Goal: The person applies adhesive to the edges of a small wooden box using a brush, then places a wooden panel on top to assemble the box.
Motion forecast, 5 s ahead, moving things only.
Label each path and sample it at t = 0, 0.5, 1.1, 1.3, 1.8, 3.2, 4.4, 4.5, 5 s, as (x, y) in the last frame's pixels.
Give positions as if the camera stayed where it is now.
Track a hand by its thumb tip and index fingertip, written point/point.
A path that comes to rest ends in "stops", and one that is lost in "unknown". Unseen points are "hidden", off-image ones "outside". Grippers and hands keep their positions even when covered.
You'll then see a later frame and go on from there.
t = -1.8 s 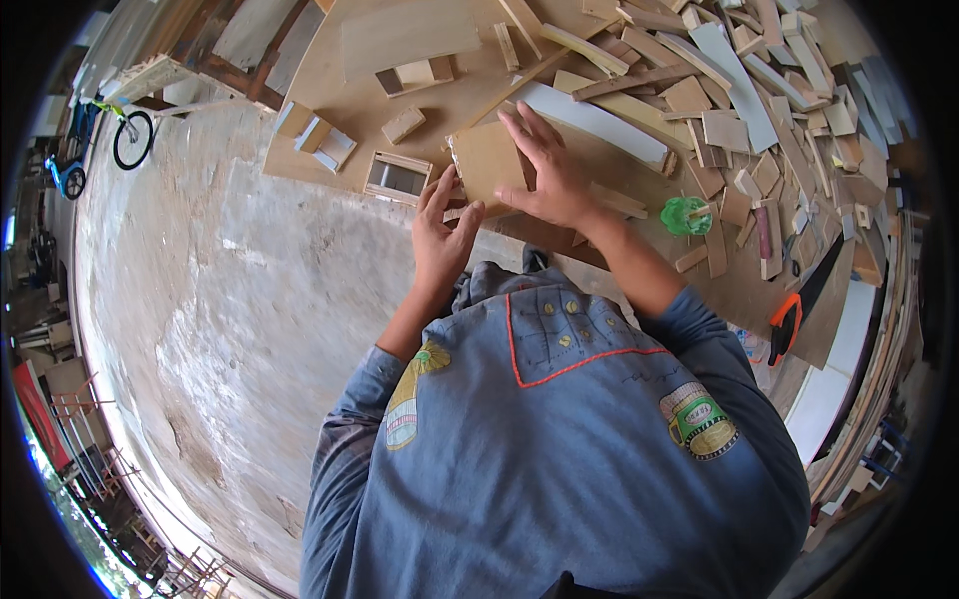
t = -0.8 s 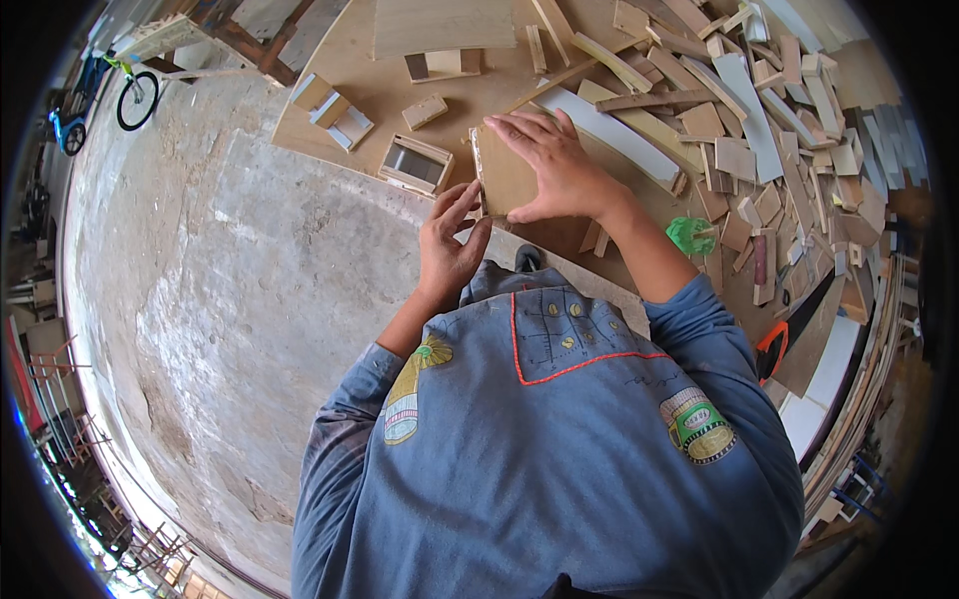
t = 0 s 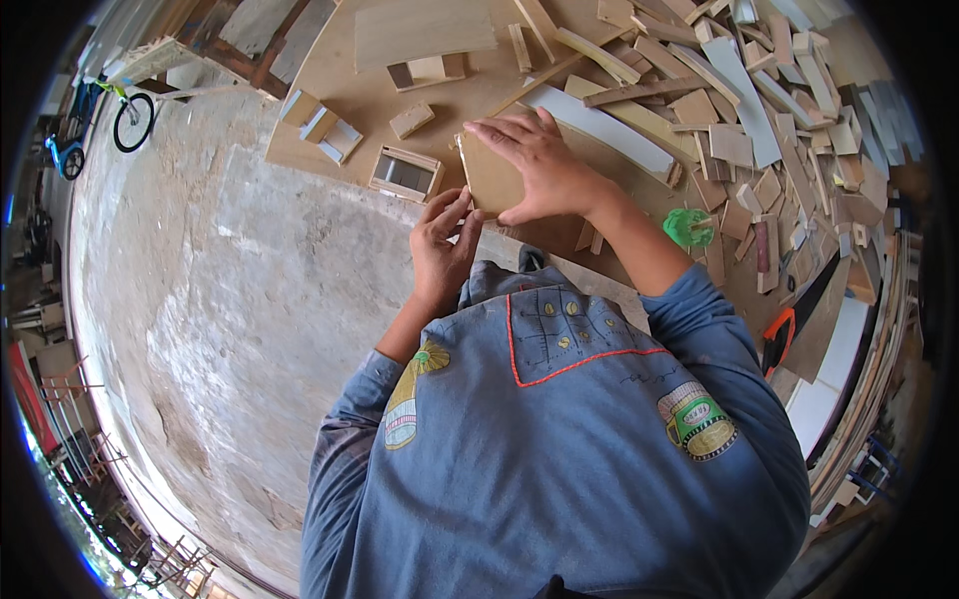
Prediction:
left hand: (478, 213)/(470, 188) (484, 216)/(458, 171) (499, 227)/(450, 171) (498, 224)/(450, 173) (496, 221)/(452, 171) (500, 223)/(455, 169) (490, 188)/(455, 159) (492, 189)/(454, 157) (496, 189)/(466, 156)
right hand: (504, 215)/(470, 126) (530, 221)/(506, 112) (526, 231)/(530, 152) (521, 223)/(529, 163) (520, 218)/(530, 163) (526, 215)/(498, 118) (531, 185)/(521, 142) (531, 186)/(519, 145) (521, 181)/(519, 147)

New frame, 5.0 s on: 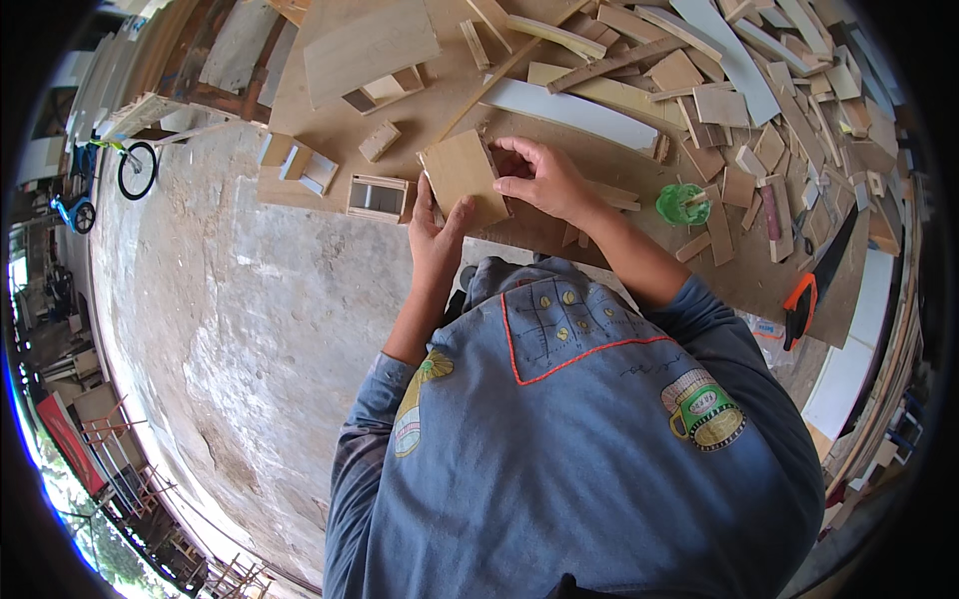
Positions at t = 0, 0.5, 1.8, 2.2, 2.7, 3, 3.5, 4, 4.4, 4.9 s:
small wooden box: (465, 183) (466, 183) (461, 179) (462, 181) (458, 172) (463, 171) (475, 198) (475, 193) (481, 175) (491, 195)
left hand: (470, 197)/(439, 167) (469, 198)/(441, 167) (468, 197)/(439, 163) (466, 198)/(432, 166) (462, 199)/(440, 166) (465, 202)/(444, 165) (470, 220)/(431, 169) (485, 238)/(413, 160) (473, 205)/(418, 145) (475, 258)/(421, 198)
right hand: (497, 183)/(492, 147) (509, 184)/(490, 136) (536, 204)/(502, 176) (546, 227)/(513, 203) (480, 190)/(494, 161) (480, 193)/(489, 152) (499, 223)/(508, 156) (511, 232)/(502, 129) (515, 198)/(495, 152) (524, 231)/(500, 222)

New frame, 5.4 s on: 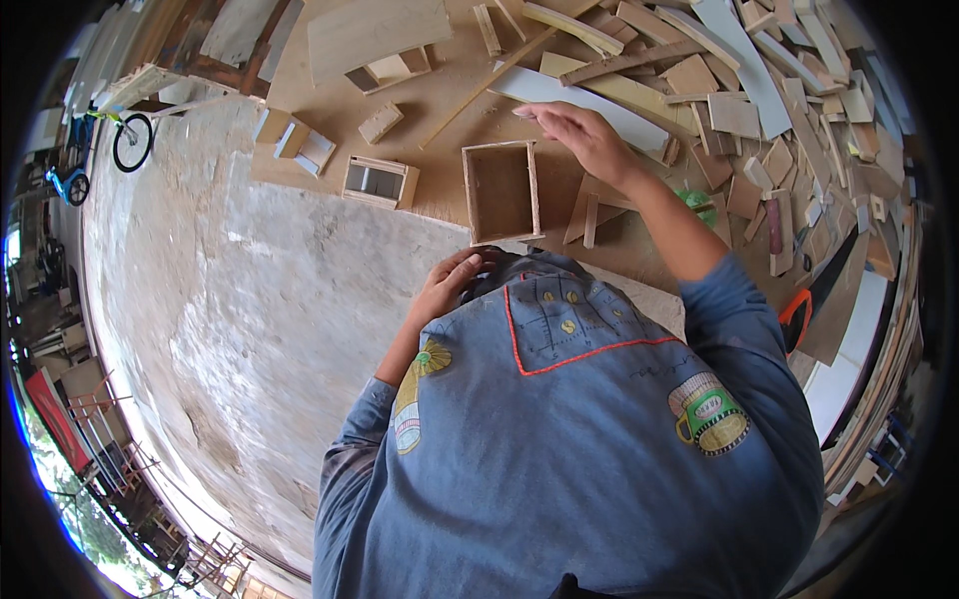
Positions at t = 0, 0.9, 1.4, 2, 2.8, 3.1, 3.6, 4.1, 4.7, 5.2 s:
left hand: (474, 255)/(490, 248) (495, 264)/(477, 235) (503, 254)/(463, 224) (506, 250)/(432, 207) (498, 235)/(446, 190) (497, 234)/(448, 192) (506, 241)/(435, 189) (457, 237)/(419, 179) (455, 234)/(444, 172) (441, 184)/(453, 171)
right hand: (538, 122)/(519, 112) (546, 160)/(527, 164) (565, 174)/(533, 159) (570, 178)/(524, 126) (554, 191)/(500, 135) (551, 193)/(500, 138) (558, 189)/(497, 119) (584, 202)/(576, 141) (549, 193)/(562, 149) (547, 173)/(555, 153)

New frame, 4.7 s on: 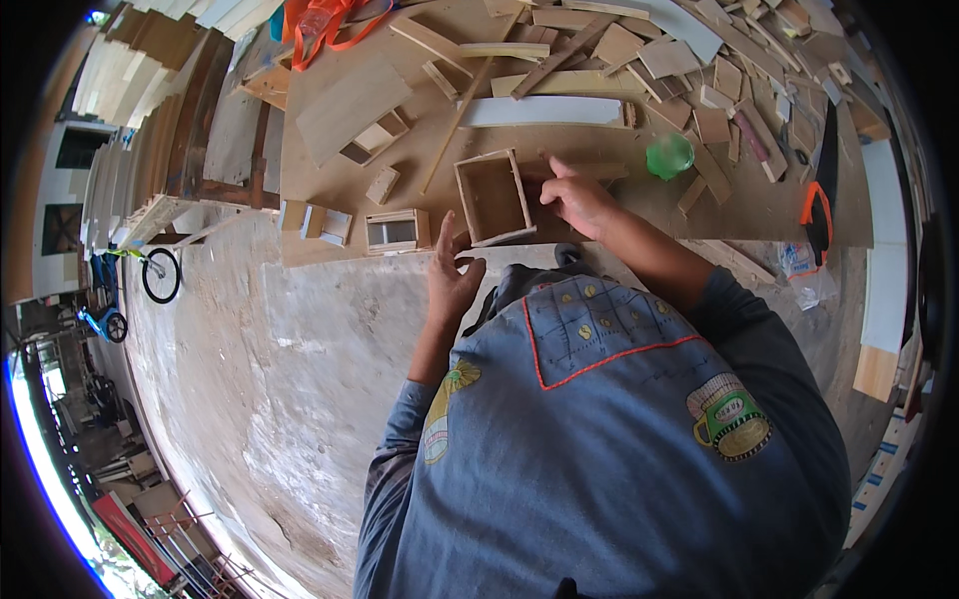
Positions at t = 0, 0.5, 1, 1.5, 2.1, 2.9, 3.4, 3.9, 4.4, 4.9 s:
small wood scrap: hidden hidden hidden hidden hidden (765, 92) (659, 94) (520, 214) hidden hidden
left hand: (476, 260)/(449, 211) (448, 220)/(457, 210) (450, 258)/(450, 241) (456, 249)/(487, 244) (457, 255)/(485, 257) (539, 266)/(552, 259) (542, 236)/(530, 214) (484, 203)/(482, 194) (424, 259)/(427, 253) (478, 268)/(487, 265)
right hand: (541, 193)/(541, 156) (530, 177)/(536, 162) (620, 188)/(611, 165) (725, 243)/(718, 241) (794, 131)/(789, 123) (776, 98)/(770, 83) (683, 94)/(660, 89) (531, 194)/(525, 183) (586, 243)/(584, 238) (594, 219)/(605, 211)

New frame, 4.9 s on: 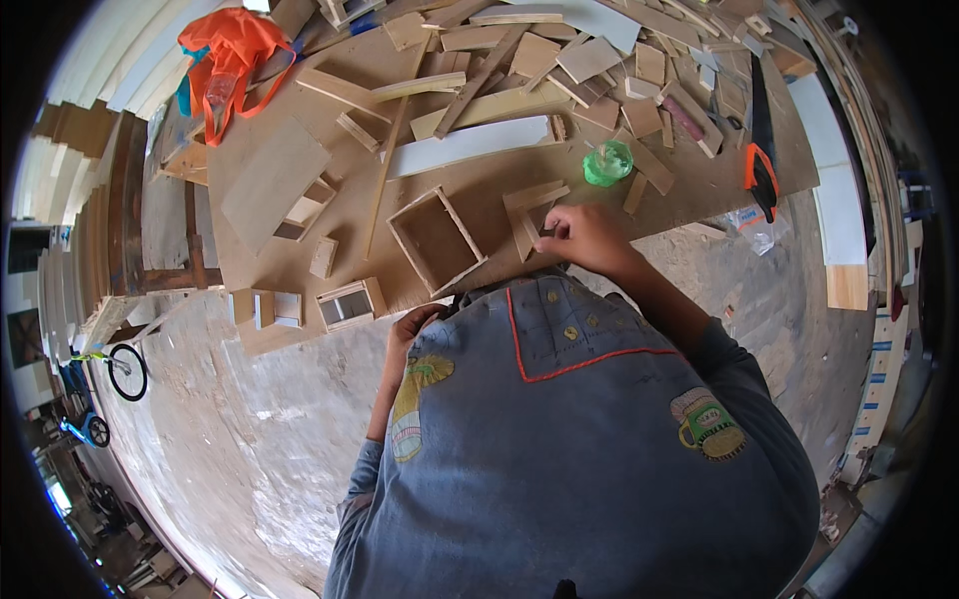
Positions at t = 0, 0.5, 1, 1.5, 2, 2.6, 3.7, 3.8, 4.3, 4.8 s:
short wooden strip: (635, 193) (635, 193) (630, 186) (653, 181) (419, 201) (411, 201) (416, 203) (416, 202) (440, 177) (510, 141)
left hand: (438, 316)/(445, 309) (425, 330)/(427, 321) (443, 330)/(443, 322) (430, 337)/(433, 329) (368, 256)/(363, 244) (388, 224)/(382, 207) (392, 229)/(387, 210) (392, 229)/(388, 210) (390, 229)/(379, 207) (379, 250)/(373, 229)
right hand: (543, 243)/(551, 231) (554, 205)/(548, 191) (621, 201)/(637, 199) (658, 200)/(649, 188) (445, 190)/(439, 183) (426, 184)/(423, 181) (442, 203)/(428, 186) (441, 205)/(425, 184) (466, 181)/(456, 160) (525, 155)/(526, 137)

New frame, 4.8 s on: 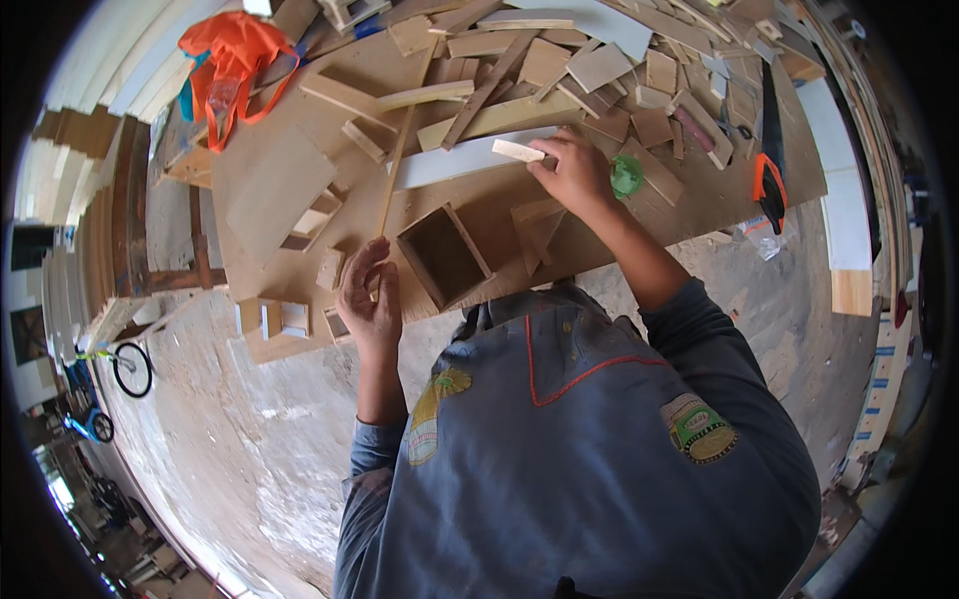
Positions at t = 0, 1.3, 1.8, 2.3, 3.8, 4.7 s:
green plastic glue cup with brush: (625, 177) (605, 185) (599, 148) (624, 53) (598, 19) (598, 19)
short wooden strip: (518, 151) (669, 136) stops
wooden sanding block with maroon handle: (700, 129) (718, 101) (753, 87) stops
narrow white strip: hidden hidden hidden hidden (673, 104) (505, 229)
left hand: (387, 264)/(381, 242) (608, 213)/(561, 142) (608, 165)/(541, 113) (629, 72)/(591, 5) (681, 132)/(673, 132) (527, 282)/(528, 279)
right hand: (534, 166)/(535, 147) (712, 115)/(732, 97) (701, 64)/(708, 40) (698, 52)/(697, 51) (678, 98)/(670, 80) (502, 219)/(512, 227)

